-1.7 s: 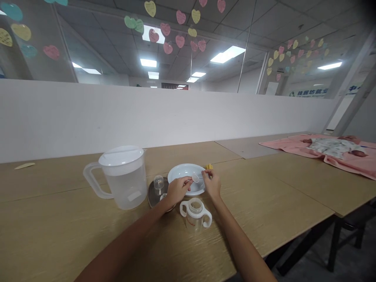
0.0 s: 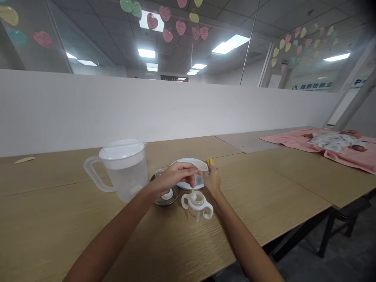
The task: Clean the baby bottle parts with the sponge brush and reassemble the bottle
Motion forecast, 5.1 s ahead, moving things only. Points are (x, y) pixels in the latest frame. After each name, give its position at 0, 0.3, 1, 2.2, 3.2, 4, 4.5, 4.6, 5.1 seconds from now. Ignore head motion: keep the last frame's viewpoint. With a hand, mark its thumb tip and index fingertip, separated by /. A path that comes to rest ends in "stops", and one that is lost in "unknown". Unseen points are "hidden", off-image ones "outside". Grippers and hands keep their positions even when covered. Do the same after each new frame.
white screw collar with nipple: (167, 194) (167, 194) (167, 194) (165, 192) (198, 174) (199, 175) (201, 176) (200, 175) (223, 178)
bottle straw with translucent disc: (199, 169) (202, 172) (202, 179) (196, 197) stops
left hand: (200, 171)/(196, 182) (201, 174)/(200, 183) (204, 183)/(201, 192) (164, 188)/(164, 188) (193, 177)/(192, 177) (195, 177)/(194, 180) (197, 176)/(192, 182) (197, 176)/(194, 180) (192, 193)/(191, 177)

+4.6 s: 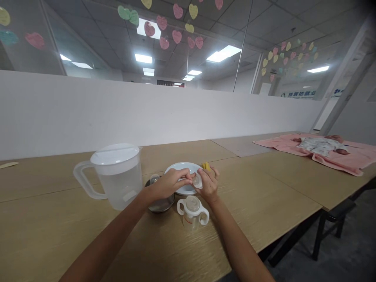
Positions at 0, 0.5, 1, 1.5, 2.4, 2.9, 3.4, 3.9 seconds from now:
white screw collar with nipple: (197, 180) (219, 183) (193, 199) (191, 199) (195, 198) stops
left hand: (194, 181)/(190, 185) (188, 199)/(188, 182) (193, 216)/(188, 192) (191, 215)/(187, 192) (195, 215)/(189, 200) (192, 212)/(188, 196) (196, 214)/(189, 197) (197, 215)/(190, 198)
right hand: (191, 181)/(194, 171) (209, 177)/(214, 176) (187, 199)/(193, 190) (190, 200)/(192, 187) (204, 198)/(201, 192) (192, 199)/(196, 192) (200, 208)/(195, 211) (206, 203)/(204, 197)

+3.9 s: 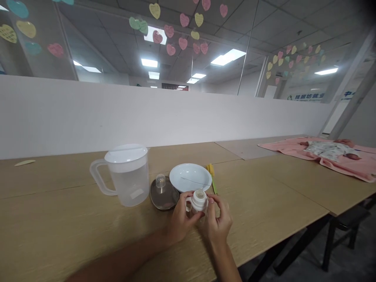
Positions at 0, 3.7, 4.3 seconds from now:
clear bottle cap: (160, 182) (198, 190) (198, 190)
left hand: (202, 213)/(196, 196) (199, 199)/(205, 188) (193, 204)/(193, 185)
right hand: (211, 201)/(209, 196) (198, 213)/(191, 207) (197, 198)/(198, 182)

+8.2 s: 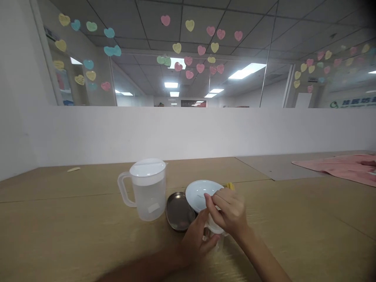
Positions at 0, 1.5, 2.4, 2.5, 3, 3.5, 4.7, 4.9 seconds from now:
clear baby bottle with white handles: (214, 234) (214, 229) (214, 229) (215, 229) (214, 228) (215, 228) (207, 228) (207, 228)
white screw collar with nipple: (215, 225) (216, 217) (217, 216) (217, 216) (217, 215) (218, 214) (210, 214) (211, 215)
left hand: (218, 237)/(215, 209) (217, 235)/(214, 209) (217, 234)/(215, 209) (217, 235)/(215, 209) (217, 234)/(211, 205) (221, 235)/(216, 207) (210, 232)/(209, 210) (211, 232)/(209, 211)

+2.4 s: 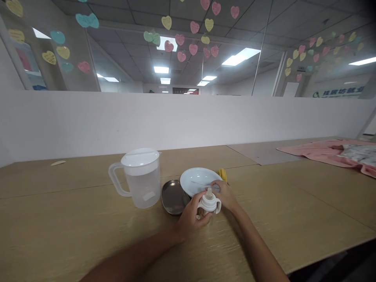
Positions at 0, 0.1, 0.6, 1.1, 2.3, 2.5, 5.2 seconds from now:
right hand: (208, 188)/(210, 187) (208, 189)/(210, 187) (210, 188)/(211, 189) (208, 209)/(208, 196) (200, 202)/(198, 195) (202, 202)/(202, 192) (203, 204)/(202, 191)

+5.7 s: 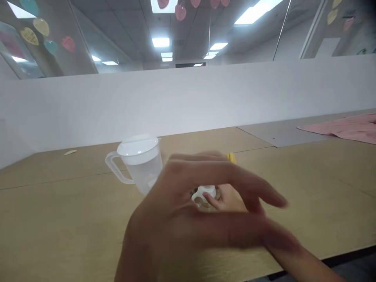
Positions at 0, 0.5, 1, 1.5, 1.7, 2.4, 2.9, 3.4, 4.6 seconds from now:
clear baby bottle with white handles: (203, 199) (203, 198) (205, 198) (205, 197) (205, 196) (207, 196) (208, 196) stops
white screw collar with nipple: (207, 186) (207, 186) (210, 186) (209, 185) (209, 184) (213, 182) (247, 158) hidden (219, 163)
bottle straw with translucent disc: hidden hidden hidden hidden hidden hidden (220, 174) hidden (207, 167)

